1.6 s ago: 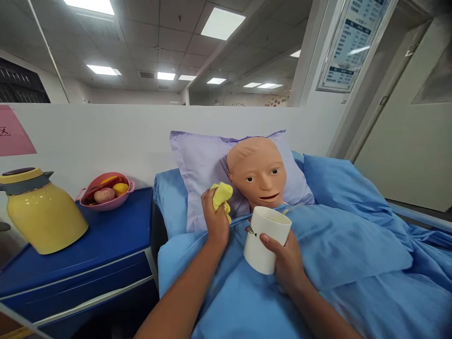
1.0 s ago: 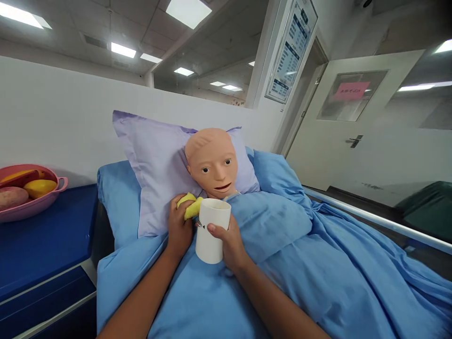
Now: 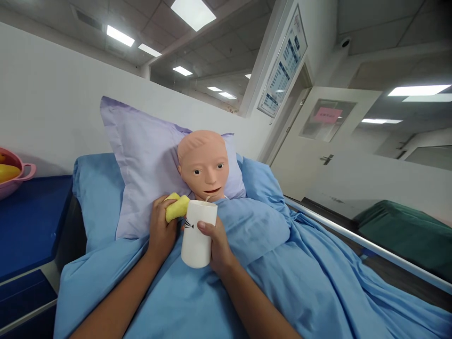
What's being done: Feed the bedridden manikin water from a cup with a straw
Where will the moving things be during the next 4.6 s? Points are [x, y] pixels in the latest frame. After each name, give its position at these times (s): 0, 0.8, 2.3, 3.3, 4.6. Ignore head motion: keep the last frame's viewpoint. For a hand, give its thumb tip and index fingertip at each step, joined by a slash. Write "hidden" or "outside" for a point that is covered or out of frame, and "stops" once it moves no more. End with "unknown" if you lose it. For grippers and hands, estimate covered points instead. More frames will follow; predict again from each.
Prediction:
white cup with straw: [198, 234] [205, 228] [205, 229] [214, 229] [242, 211]
yellow cloth: [177, 207] [180, 207] [179, 207] [190, 188] [203, 199]
left hand: [172, 215]/[176, 201] [174, 214]/[177, 202] [174, 214]/[177, 202] [193, 198]/[187, 178] [217, 215]/[228, 205]
right hand: [197, 223]/[193, 210] [202, 219]/[200, 208] [204, 224]/[200, 210] [202, 228]/[216, 207] [242, 202]/[246, 195]

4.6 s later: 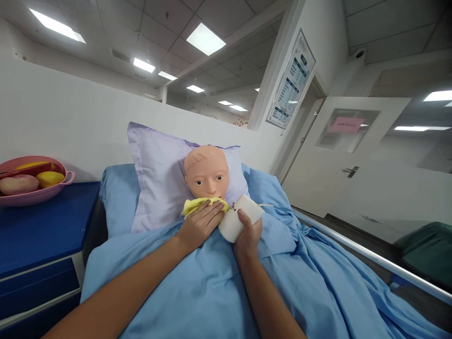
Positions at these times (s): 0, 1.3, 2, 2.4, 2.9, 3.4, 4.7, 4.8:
white cup with straw: [239, 218] [204, 242] [204, 241] [205, 240] [205, 241] [206, 241] [244, 229] [243, 228]
yellow cloth: [204, 205] [181, 214] [180, 215] [180, 215] [181, 214] [181, 218] [212, 201] [209, 206]
left hand: [217, 220]/[227, 212] [178, 224]/[182, 209] [178, 223]/[181, 209] [178, 223]/[180, 210] [179, 223]/[180, 209] [179, 224]/[178, 207] [221, 211]/[230, 206] [217, 216]/[225, 211]
right hand: [239, 209]/[244, 204] [201, 241]/[199, 226] [201, 237]/[200, 226] [202, 237]/[200, 225] [202, 236]/[199, 224] [202, 237]/[200, 225] [248, 218]/[246, 213] [247, 218]/[245, 213]

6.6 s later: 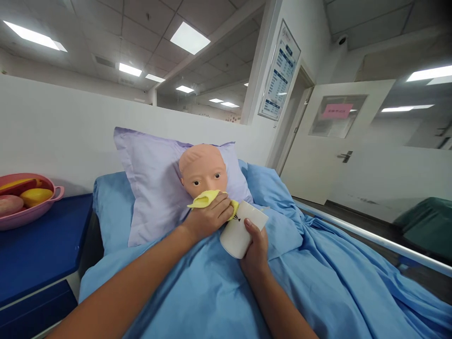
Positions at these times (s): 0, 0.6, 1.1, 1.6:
white cup with straw: [242, 229] [236, 236] [118, 215] [50, 222]
yellow cloth: [210, 201] [132, 221] outside [12, 253]
left hand: [226, 212]/[232, 208] [133, 226]/[141, 222] outside outside/[25, 245]
right hand: [244, 219]/[243, 209] [228, 227]/[232, 217] [103, 213]/[131, 198] [32, 222]/[64, 209]

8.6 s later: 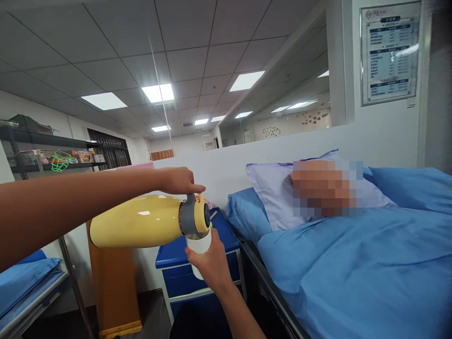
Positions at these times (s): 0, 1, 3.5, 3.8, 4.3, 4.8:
white cup with straw: [199, 251] [198, 258] hidden [315, 250] [378, 238] [366, 232]
yellow cloth: hidden hidden [212, 226] [237, 226] [293, 222] [313, 215]
yellow thermos jug: [147, 221] [152, 220] [181, 218] [181, 218] hidden hidden
left hand: [207, 188]/[183, 196] [210, 201]/[189, 201] [211, 230]/[213, 227] [238, 224]/[237, 220] [295, 217]/[288, 210] [319, 209]/[308, 205]

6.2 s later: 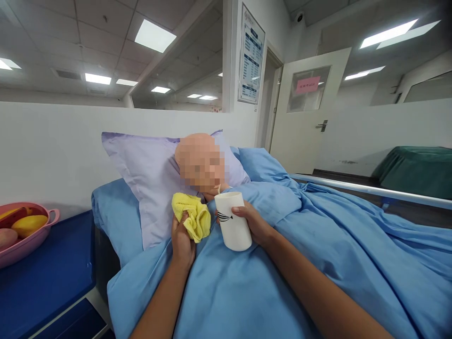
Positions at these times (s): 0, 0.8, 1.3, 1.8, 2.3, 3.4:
white cup with straw: [233, 220] [239, 215] [237, 218] [234, 223] [234, 221] [257, 206]
yellow cloth: [192, 216] [193, 217] [193, 217] [193, 217] [193, 217] [221, 183]
left hand: [189, 209]/[188, 204] [190, 211]/[187, 207] [190, 211]/[187, 207] [189, 211]/[187, 207] [190, 211]/[187, 207] [233, 193]/[237, 186]
right hand: [231, 209]/[222, 206] [242, 196]/[226, 202] [238, 199]/[224, 205] [233, 207]/[224, 206] [232, 207]/[223, 207] [264, 190]/[252, 190]

